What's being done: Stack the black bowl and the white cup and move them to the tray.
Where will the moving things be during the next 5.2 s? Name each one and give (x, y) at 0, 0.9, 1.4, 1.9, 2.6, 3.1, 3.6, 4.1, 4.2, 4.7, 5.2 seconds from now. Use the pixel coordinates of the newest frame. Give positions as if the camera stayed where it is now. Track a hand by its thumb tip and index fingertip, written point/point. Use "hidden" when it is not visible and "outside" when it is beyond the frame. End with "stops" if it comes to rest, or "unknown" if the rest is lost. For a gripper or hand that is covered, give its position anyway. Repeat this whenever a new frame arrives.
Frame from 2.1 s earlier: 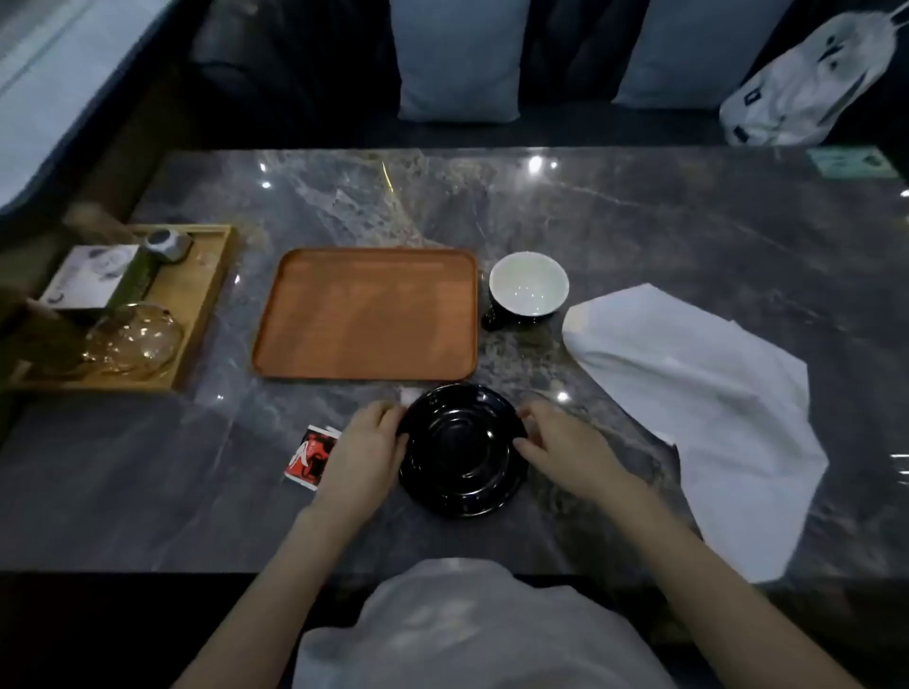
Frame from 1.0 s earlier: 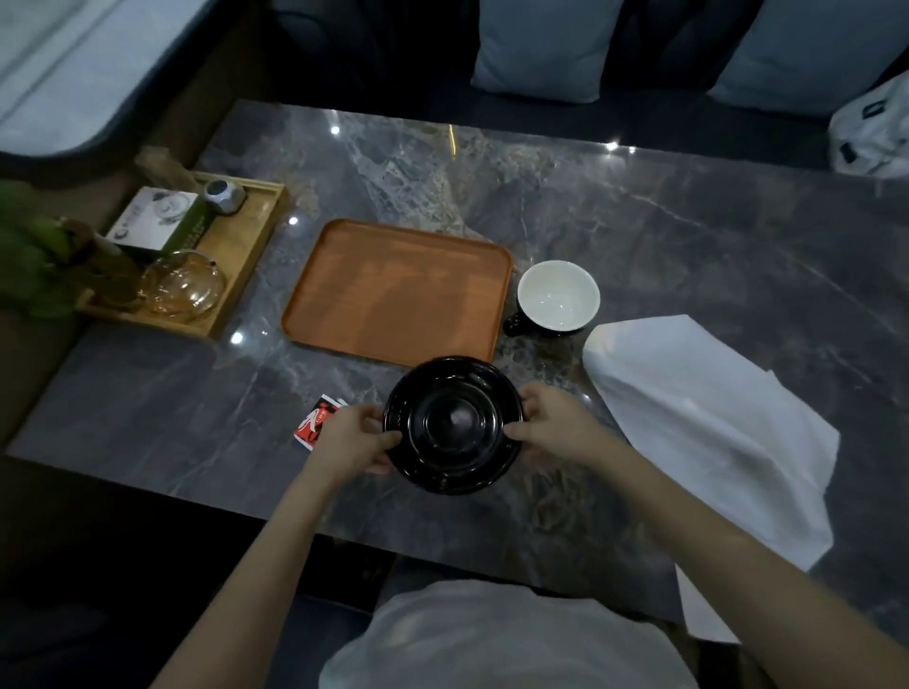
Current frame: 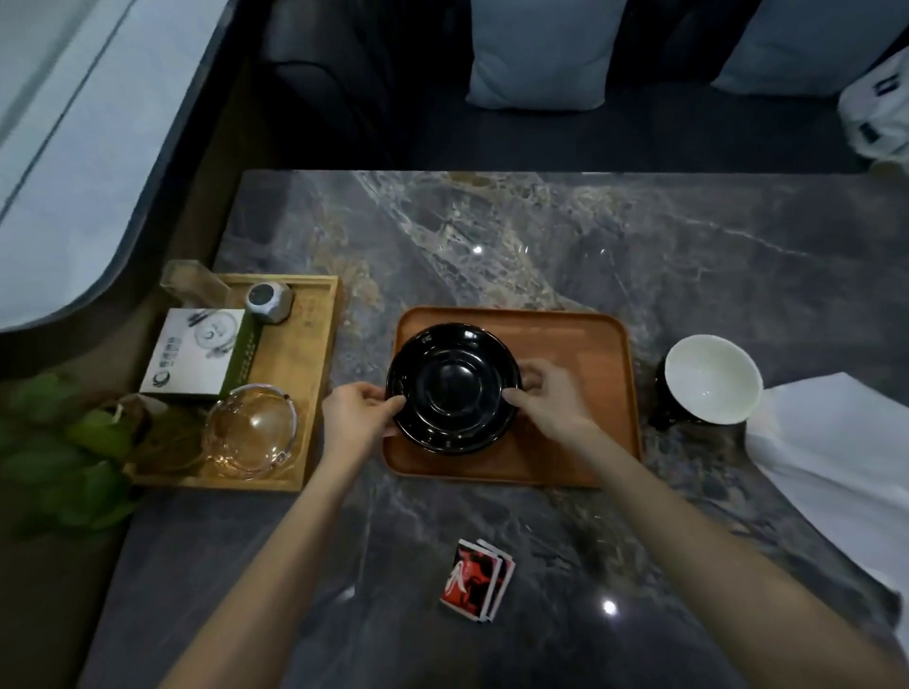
black cup with white interior: (709, 382) (709, 382) (709, 382) (709, 382) (708, 383) (675, 356) (500, 366) (454, 379) stops
left hand: (400, 398)/(392, 402) (405, 397)/(384, 401) (488, 396)/(472, 405) (683, 427)/(665, 401) (671, 428)/(657, 417) (633, 406)/(614, 410) (456, 418)/(446, 403) (415, 429)/(409, 416) (415, 430)/(407, 416) (417, 429)/(408, 434) (538, 396)/(521, 396)
right hand: (500, 392)/(510, 366) (505, 390)/(520, 378) (558, 412)/(556, 416) (793, 395)/(777, 377) (767, 391)/(734, 367) (737, 359)/(702, 338) (549, 370)/(527, 347) (498, 377)/(485, 352) (495, 377)/(483, 352) (494, 376)/(495, 366) (625, 393)/(616, 392)

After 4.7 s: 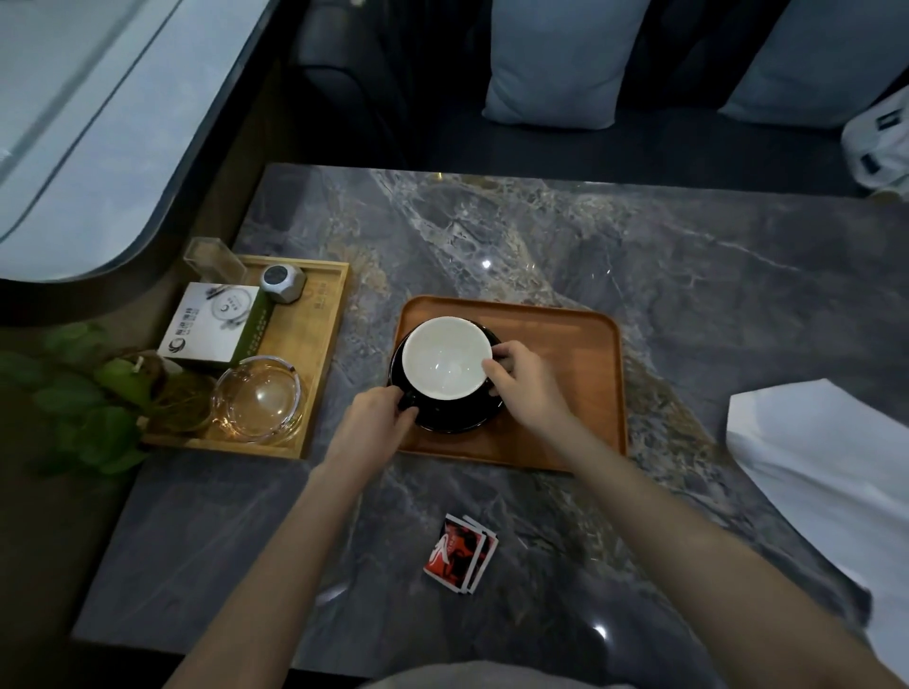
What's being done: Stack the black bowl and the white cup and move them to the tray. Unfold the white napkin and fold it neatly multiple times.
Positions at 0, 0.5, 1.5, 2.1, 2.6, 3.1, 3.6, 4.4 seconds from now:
white cloth napkin: (831, 469) (831, 469) (825, 525) (815, 508) (834, 517) (879, 458) (853, 471) (718, 456)
left hand: (412, 403)/(403, 409) (525, 372)/(510, 374) (811, 487)/(772, 455) (866, 401)/(883, 408) (869, 413)/(879, 400) (847, 427)/(862, 461) outside (698, 310)/(684, 297)
right hand: (487, 359)/(489, 351) (608, 376)/(601, 377) (878, 486)/(866, 489) outside outside outside outside (872, 328)/(860, 319)

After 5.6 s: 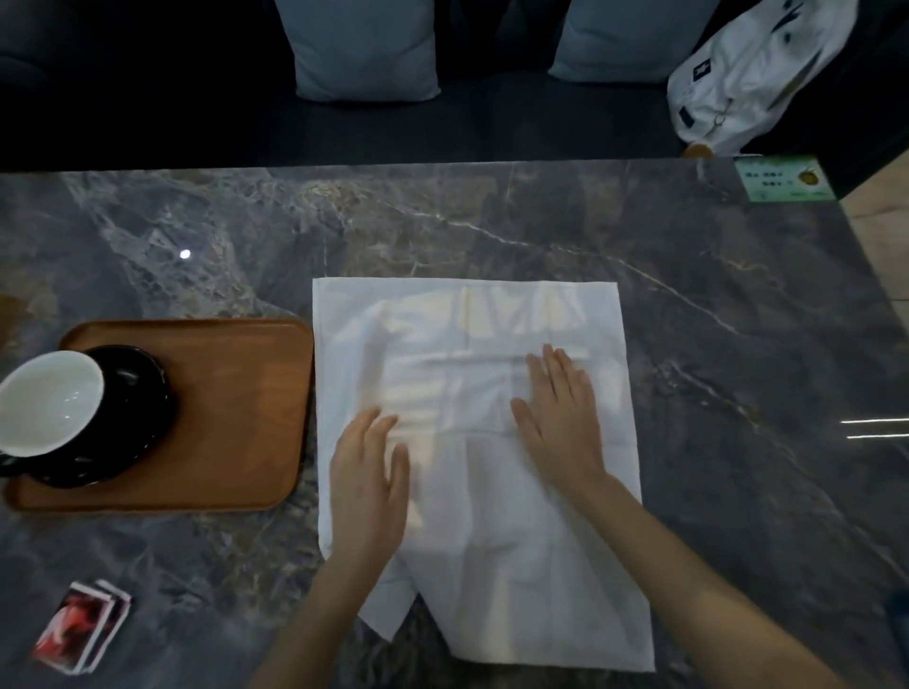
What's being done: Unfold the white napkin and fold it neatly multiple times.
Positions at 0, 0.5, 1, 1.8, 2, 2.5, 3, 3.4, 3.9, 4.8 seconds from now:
white cloth napkin: (480, 462) (484, 448) (484, 451) (483, 456) (483, 456) (483, 456) (483, 456) (485, 452) (487, 476) (490, 558)
left hand: (399, 441)/(393, 418) (396, 573)/(355, 561) (339, 594)/(312, 524) (400, 557)/(372, 513) (421, 533)/(398, 499) (475, 402)/(466, 385) (485, 360)/(466, 318) (474, 330)/(465, 300) (407, 319)/(406, 318) (329, 539)/(339, 530)
right hand: (518, 394)/(532, 353) (435, 516)/(476, 442) (442, 526)/(478, 443) (466, 535)/(495, 458) (476, 525)/(493, 456) (521, 374)/(511, 375) (510, 307)/(508, 279) (512, 306)/(508, 305) (537, 331)/(537, 328) (626, 549)/(618, 553)

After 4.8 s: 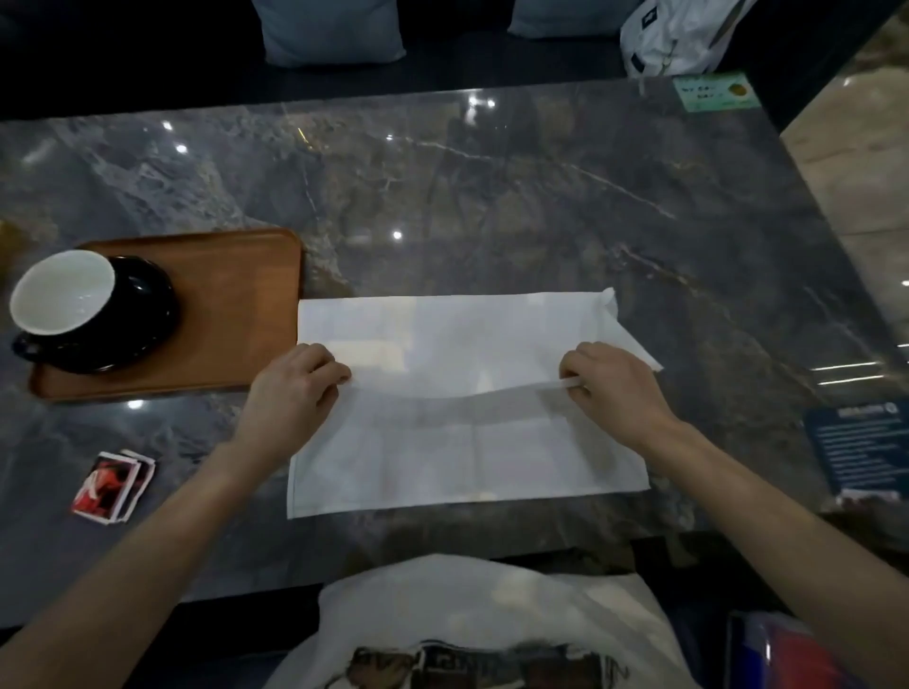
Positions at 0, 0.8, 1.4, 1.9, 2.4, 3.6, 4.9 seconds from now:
left hand: (327, 383)/(335, 380) (337, 490)/(345, 488) (349, 503)/(355, 499) (358, 508)/(355, 505) (463, 366)/(449, 324) (435, 405)/(424, 362) (524, 421)/(503, 368)
right hand: (584, 380)/(576, 382) (609, 471)/(588, 473) (604, 457)/(594, 462) (597, 475)/(596, 469) (467, 363)/(474, 325) (501, 397)/(515, 350) (605, 380)/(606, 379)

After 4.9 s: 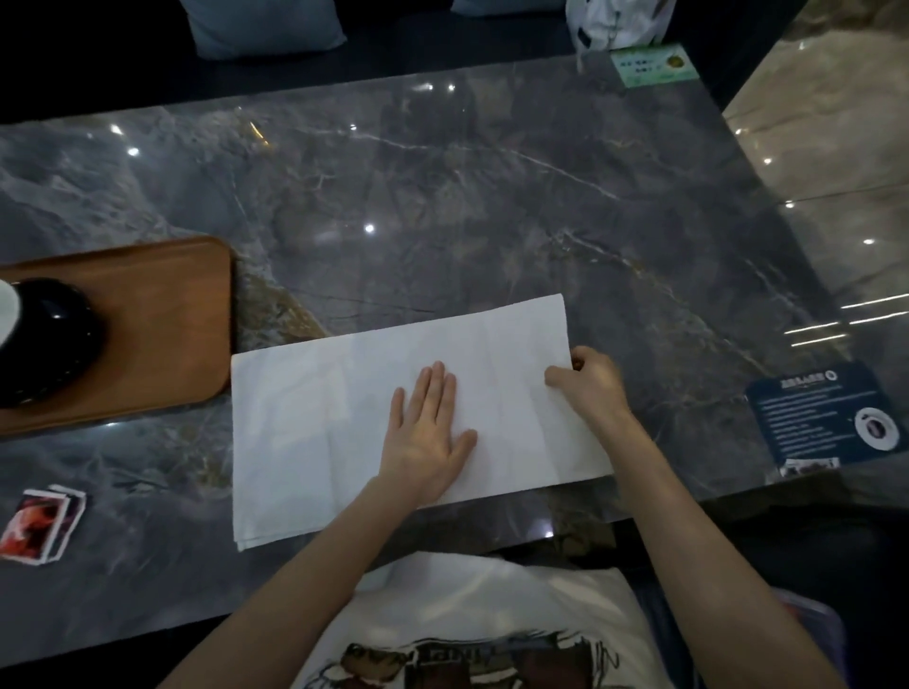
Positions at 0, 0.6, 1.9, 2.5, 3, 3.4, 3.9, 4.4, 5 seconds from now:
white cloth napkin: (415, 419) (327, 426) (319, 434) (327, 427) (327, 427) (327, 427) (324, 431) (329, 429) (318, 444)
left hand: (472, 420)/(449, 367) (388, 407)/(356, 348) (232, 485)/(230, 507) (301, 426)/(287, 400) (299, 426)/(285, 396) (303, 425)/(286, 392) (272, 357)/(279, 335) (282, 371)/(299, 329) (260, 378)/(270, 373)
right hand: (549, 373)/(552, 372) (360, 360)/(366, 361) (241, 354)/(254, 352) (329, 398)/(347, 342) (314, 439)/(344, 412) (374, 456)/(390, 407) (371, 345)/(367, 303) (373, 359)/(372, 330) (376, 354)/(365, 355)

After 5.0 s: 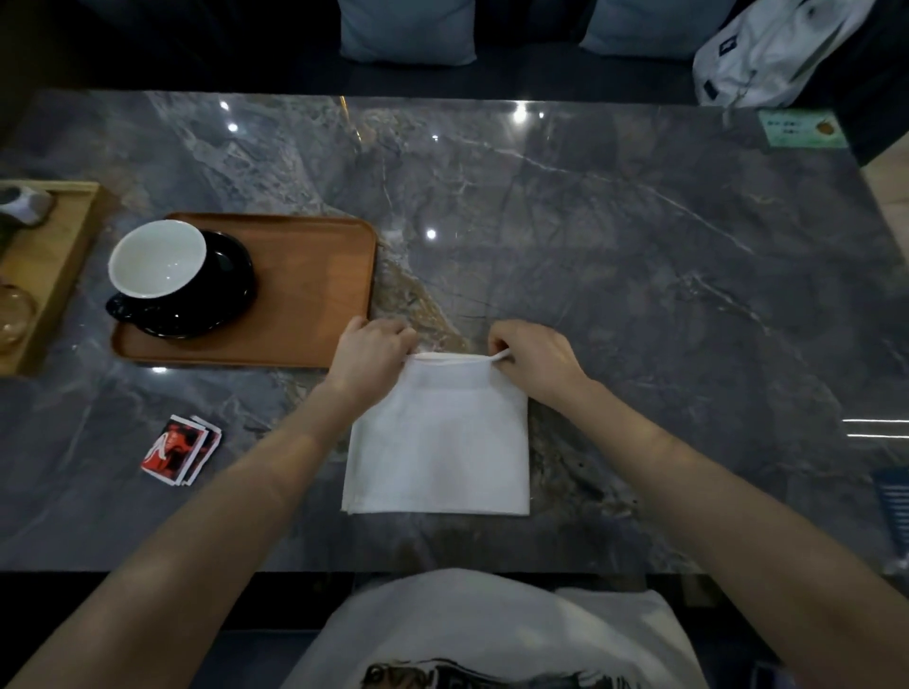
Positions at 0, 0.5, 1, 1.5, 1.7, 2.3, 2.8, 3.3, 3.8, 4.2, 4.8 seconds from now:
white cloth napkin: (440, 430) (444, 470) (440, 463) (443, 465) (443, 465) (443, 465) (444, 471) (447, 464) (413, 451) (396, 444) (398, 441)
left hand: (393, 357)/(402, 354) (377, 452)/(392, 434) (360, 497)/(385, 462) (407, 493)/(399, 467) (440, 457)/(425, 422) (407, 465)/(382, 431) (454, 493)/(431, 443) (481, 533)/(454, 444) (445, 489)/(453, 486) (401, 473)/(408, 475) (381, 450)/(396, 457)
right hand: (505, 357)/(496, 355) (516, 455)/(505, 443) (519, 486)/(491, 460) (486, 478)/(487, 456) (456, 455)/(462, 422) (488, 466)/(505, 418) (500, 445)/(502, 409) (495, 428)/(500, 422) (474, 373)/(451, 402) (425, 404)/(442, 419) (392, 394)/(397, 395)

